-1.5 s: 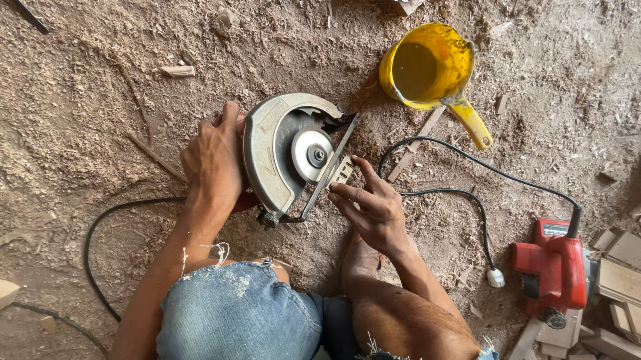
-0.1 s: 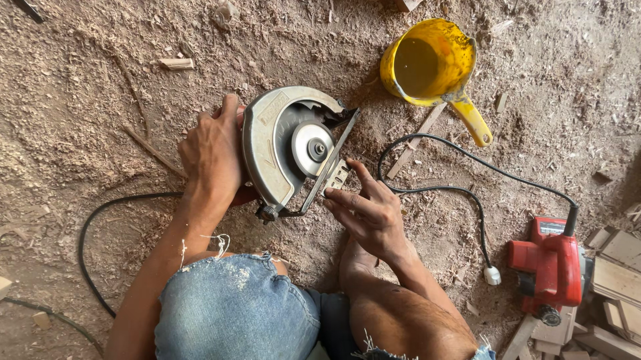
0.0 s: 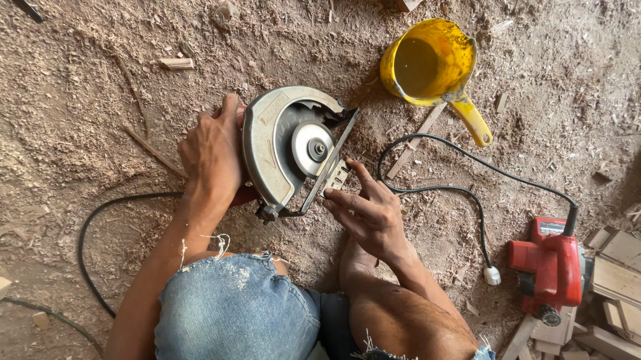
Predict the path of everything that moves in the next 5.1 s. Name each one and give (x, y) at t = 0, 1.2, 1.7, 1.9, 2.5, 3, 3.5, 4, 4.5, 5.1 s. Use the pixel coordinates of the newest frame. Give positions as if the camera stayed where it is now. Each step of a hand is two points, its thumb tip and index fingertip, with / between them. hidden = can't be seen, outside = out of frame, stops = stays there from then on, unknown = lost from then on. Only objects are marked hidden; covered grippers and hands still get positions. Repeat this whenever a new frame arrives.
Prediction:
small slotted metal planer blade: (337, 177) (331, 185) (326, 192) (350, 210) (428, 181) (414, 174) (356, 152) (353, 151) stops
left hand: (230, 114)/(228, 108) (231, 115)/(229, 108) (234, 112)/(229, 104) (228, 113)/(228, 99) (231, 109)/(228, 97) (227, 109)/(226, 91) (234, 107)/(227, 97) stops
right hand: (328, 210)/(326, 192) (324, 216)/(322, 199) (321, 226)/(319, 209) (364, 249)/(354, 235) (462, 188)/(444, 180) (448, 182)/(429, 171) (347, 179)/(351, 167) (344, 174)/(348, 162) (343, 174)/(346, 162) (342, 179)/(345, 165)

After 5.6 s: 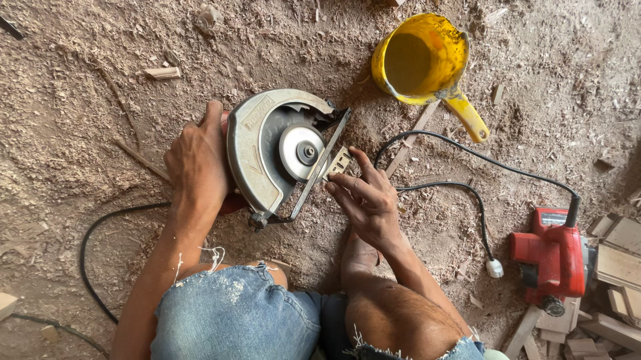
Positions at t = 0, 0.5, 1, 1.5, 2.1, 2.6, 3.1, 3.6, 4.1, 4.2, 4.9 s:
small slotted metal planer blade: (338, 164) (335, 167) (333, 169) (331, 172) (329, 175) (327, 177) (326, 181) (324, 184) (323, 188) (323, 188) (320, 193)
right hand: (329, 191)/(332, 177) (326, 195)/(329, 181) (324, 199)/(326, 184) (322, 202)/(325, 186) (322, 205)/(323, 190) (319, 210)/(320, 194) (317, 213)/(319, 196) (318, 215)/(319, 198) (315, 217)/(317, 202) (315, 218)/(317, 203) (313, 224)/(314, 209)

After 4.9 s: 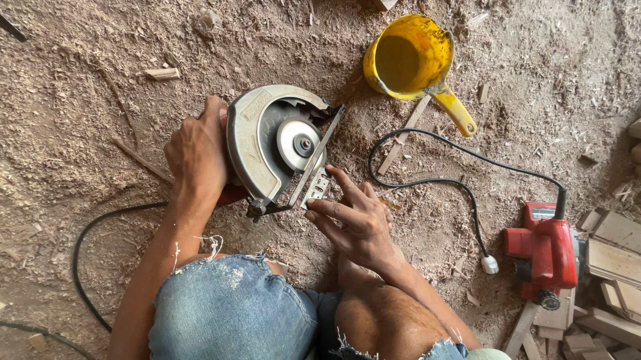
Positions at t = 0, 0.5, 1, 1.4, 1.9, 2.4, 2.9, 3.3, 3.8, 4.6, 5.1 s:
small slotted metal planer blade: (316, 188) (356, 207) (414, 185) (444, 118) (414, 63) (339, 152) (338, 150) (336, 151) (335, 152) (333, 155) (331, 156)
right hand: (309, 219)/(310, 203) (381, 232)/(365, 217) (445, 187)/(427, 183) (428, 126)/(423, 117) (395, 99)/(407, 85) (332, 180)/(334, 166) (329, 175)/(332, 161) (328, 176)/(330, 162) (327, 176)/(329, 163) (325, 180)/(327, 166) (323, 181)/(325, 166)

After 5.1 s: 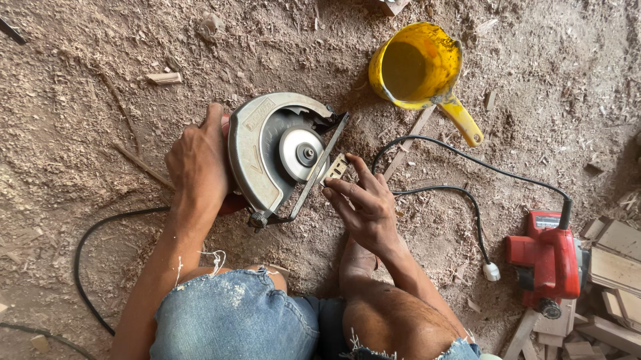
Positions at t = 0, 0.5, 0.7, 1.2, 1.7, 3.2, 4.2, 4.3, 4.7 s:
small slotted metal planer blade: (335, 170) (334, 171) (333, 172) (331, 175) (434, 61) (335, 174) (330, 178) stops
right hand: (326, 195)/(329, 180) (325, 198)/(327, 183) (324, 198)/(326, 184) (322, 201)/(324, 186) (414, 83)/(417, 72) (327, 200)/(329, 184) (321, 210)/(322, 191) stops

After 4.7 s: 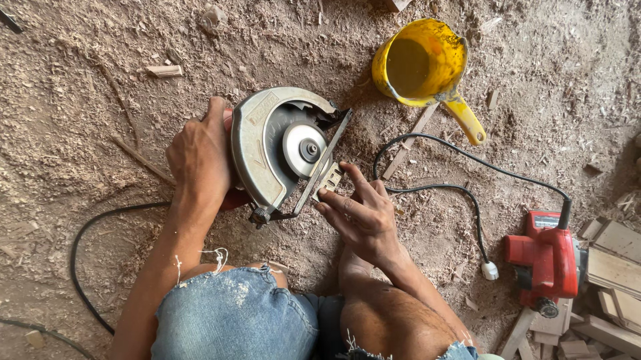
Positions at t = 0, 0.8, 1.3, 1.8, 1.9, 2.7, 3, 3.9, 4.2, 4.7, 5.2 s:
small slotted metal planer blade: (329, 181) (325, 185) (325, 185) (324, 187) (324, 188) (320, 190) (319, 192) (422, 204) (437, 212) (455, 217) (447, 230)
circular saw with silver guard and grinding disc: (284, 152) (284, 152) (285, 152) (285, 152) (285, 152) (284, 150) (283, 150) (276, 136) (270, 137) (270, 141) (278, 144)
left hand: (218, 115)/(218, 106) (222, 114)/(219, 108) (220, 115)/(218, 107) (221, 113)/(219, 105) (221, 113)/(217, 106) (220, 112)/(218, 106) (219, 111)/(217, 103) (208, 98)/(213, 90) (216, 103)/(219, 96) (216, 114)/(221, 98) (225, 122)/(222, 111)
right hand: (319, 211)/(320, 193) (318, 213)/(318, 196) (317, 216)/(316, 200) (315, 218)/(316, 200) (315, 219)/(315, 200) (313, 220)/(313, 202) (311, 222)/(311, 204) (459, 206)/(425, 206) (473, 210)/(442, 212) (487, 218)/(475, 226) (480, 238)/(464, 231)

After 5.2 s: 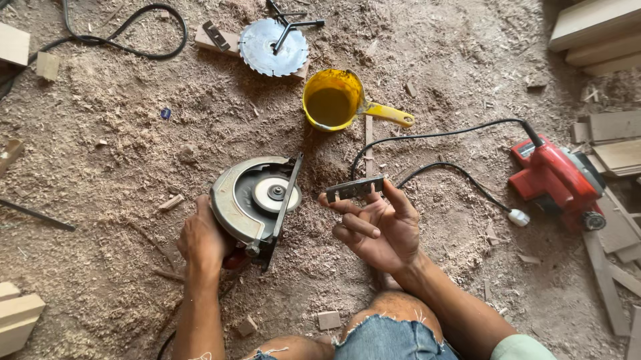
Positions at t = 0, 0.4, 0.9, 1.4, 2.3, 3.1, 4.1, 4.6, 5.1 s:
small slotted metal planer blade: (355, 189) (344, 191) (328, 199) (339, 188) (330, 184) (323, 191) (294, 186) (292, 189) (291, 192)
left hand: (210, 210)/(206, 204) (208, 204)/(202, 203) (198, 204)/(200, 210) (191, 207)/(193, 207) (189, 197)/(204, 220) (200, 215)/(196, 201) (194, 219)/(195, 209) (197, 216)/(195, 211) (203, 213)/(196, 210)
right hand: (386, 182)/(360, 182) (378, 186)/(353, 188) (357, 185)/(339, 193) (366, 176)/(338, 184) (359, 173)/(336, 182) (322, 199)/(317, 192) (294, 208)/(293, 197) (294, 211)/(291, 199) (293, 214)/(290, 201)

